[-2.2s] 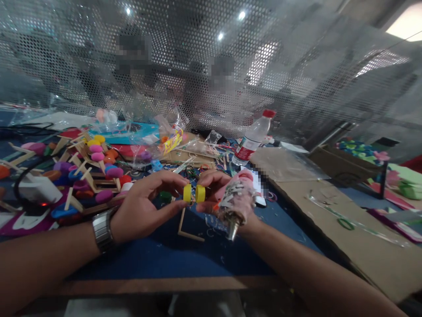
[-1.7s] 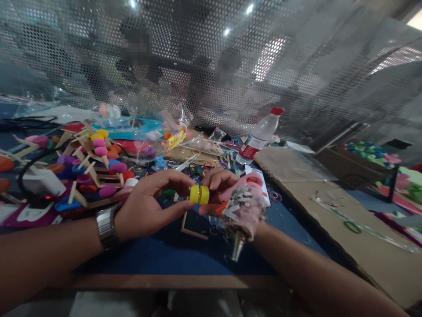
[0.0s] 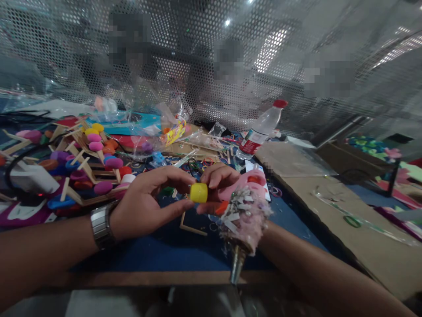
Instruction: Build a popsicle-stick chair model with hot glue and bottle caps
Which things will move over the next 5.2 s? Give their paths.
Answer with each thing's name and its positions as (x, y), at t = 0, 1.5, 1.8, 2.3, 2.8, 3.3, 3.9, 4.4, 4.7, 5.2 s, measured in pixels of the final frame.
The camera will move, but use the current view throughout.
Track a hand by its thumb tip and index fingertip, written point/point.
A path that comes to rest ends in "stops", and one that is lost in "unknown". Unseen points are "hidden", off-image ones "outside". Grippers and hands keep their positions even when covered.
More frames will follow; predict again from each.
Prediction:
pink hot glue gun: (245, 216) (245, 205) (249, 197) (243, 193) (240, 183) (233, 178) (230, 173) (232, 158) (227, 156) (227, 156)
joined yellow bottle caps: (198, 192) (197, 190) (195, 185) (195, 185) (192, 182) (192, 183) (189, 181) (181, 169) (180, 168) (184, 172)
left hand: (193, 202)/(194, 185) (193, 201)/(197, 188) (190, 197)/(193, 179) (190, 194)/(192, 179) (190, 187)/(188, 175) (192, 190)/(186, 178) (189, 183)/(180, 174) (178, 172)/(171, 161) (178, 171)/(171, 162) (181, 178)/(176, 165)
right hand: (195, 212)/(211, 188) (196, 203)/(207, 185) (199, 196)/(205, 181) (199, 194)/(204, 185) (198, 191)/(202, 182) (196, 191)/(201, 182) (196, 186)/(201, 179) (205, 169)/(210, 167) (211, 164)/(207, 165) (211, 164)/(208, 173)

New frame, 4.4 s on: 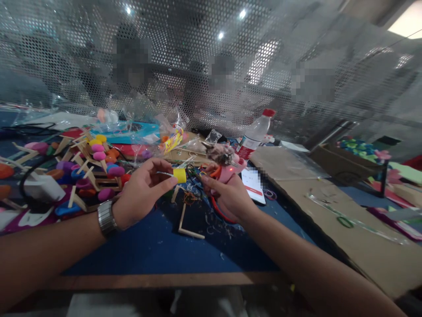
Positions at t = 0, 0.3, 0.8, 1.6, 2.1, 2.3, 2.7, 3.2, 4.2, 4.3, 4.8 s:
pink hot glue gun: (226, 164) (221, 162) (221, 162) (217, 172) (220, 168) (220, 168) (219, 169) (214, 173) (213, 175) (214, 173) (217, 170)
joined yellow bottle caps: (179, 175) (178, 175) (182, 178) (189, 187) (183, 191) (182, 191) (185, 186) (188, 188) (190, 189) (192, 187) (194, 183)
left hand: (177, 178)/(170, 168) (176, 177)/(170, 169) (179, 183)/(174, 172) (181, 193)/(180, 180) (176, 194)/(182, 183) (176, 192)/(180, 181) (180, 192)/(181, 177) (186, 192)/(182, 181) (190, 202)/(189, 181) (190, 205)/(190, 176) (189, 209)/(191, 162)
right hand: (201, 175)/(207, 173) (206, 170)/(203, 171) (206, 170)/(205, 179) (196, 185)/(192, 173) (200, 175)/(209, 188) (199, 176)/(202, 177) (198, 178)/(198, 172) (192, 191)/(192, 178) (190, 194)/(190, 184) (191, 191)/(192, 183) (197, 184)/(192, 179)

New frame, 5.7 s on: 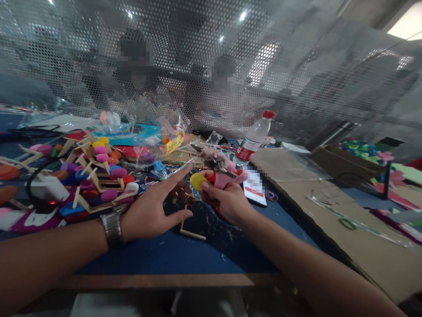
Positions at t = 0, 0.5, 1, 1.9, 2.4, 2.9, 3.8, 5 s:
L-shaped popsicle-stick frame: (185, 231) (185, 231) (185, 231) (185, 231) (185, 231) (185, 231) (185, 231) (176, 177)
left hand: (190, 211)/(191, 165) (191, 211)/(195, 172) (190, 212)/(196, 174) (189, 197)/(182, 194) (182, 182)/(180, 189) (192, 217)/(198, 173) (191, 208)/(189, 187) (181, 176)/(171, 190)

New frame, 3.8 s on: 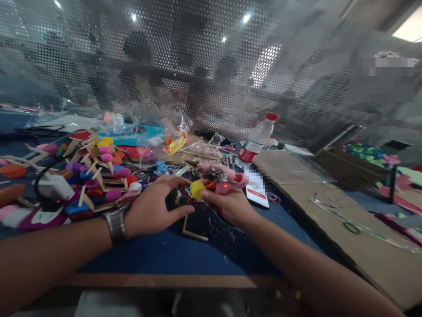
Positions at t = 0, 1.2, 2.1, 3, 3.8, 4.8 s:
pink hot glue gun: (220, 179) (218, 172) (219, 173) (216, 172) (217, 170) (221, 175)
joined yellow bottle caps: (197, 189) (199, 181) (202, 179) (201, 183) (194, 177) (189, 169)
L-shaped popsicle-stick frame: (187, 230) (180, 177) (178, 176) (193, 187) (186, 177) (182, 170)
left hand: (194, 208)/(192, 188) (185, 176)/(174, 190) (184, 180)/(186, 190) (194, 204)/(207, 197) (189, 191)/(196, 193) (181, 184)/(181, 192)
right hand: (199, 192)/(198, 187) (198, 181)/(204, 185) (207, 181)/(214, 191) (200, 182)/(210, 192) (210, 170)/(207, 183) (209, 188)/(210, 185)

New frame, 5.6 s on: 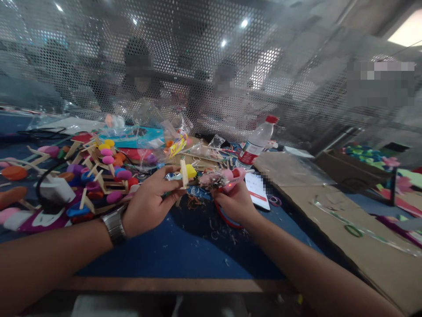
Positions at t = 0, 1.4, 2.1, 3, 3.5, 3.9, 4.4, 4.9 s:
left hand: (183, 188)/(184, 195) (182, 188)/(184, 195) (183, 187)/(189, 187) (183, 186)/(191, 185) stops

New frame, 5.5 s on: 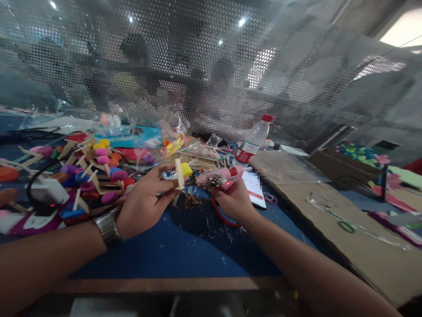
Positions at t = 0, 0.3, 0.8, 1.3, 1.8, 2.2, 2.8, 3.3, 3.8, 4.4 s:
pink hot glue gun: (219, 179) (219, 179) (217, 180) (220, 175) (223, 177) (228, 173) (230, 173) (230, 178) (227, 182) (226, 184)
joined yellow bottle caps: (186, 170) (185, 169) (187, 172) (186, 172) (197, 185) (201, 180) (200, 186) (199, 191) (198, 193) (197, 195)
L-shaped popsicle-stick frame: (179, 174) (179, 173) (180, 175) (180, 175) (188, 188) (187, 186) (186, 183) (187, 184) stops
left hand: (180, 186)/(190, 186) (179, 186)/(188, 186) (179, 188)/(185, 191) (180, 188)/(186, 189) (185, 203)/(197, 202) (184, 198)/(190, 201) (184, 194)/(188, 194) (183, 192)/(186, 195) (182, 193)/(186, 196) (180, 194)/(186, 198)
right hand: (209, 189)/(207, 183) (210, 189)/(209, 184) (210, 191)/(209, 189) (201, 192)/(211, 187) (199, 195)/(201, 181) (202, 190)/(206, 184) (203, 192)/(203, 181) (203, 195)/(201, 185) (201, 200)/(206, 193) (199, 205)/(201, 190)

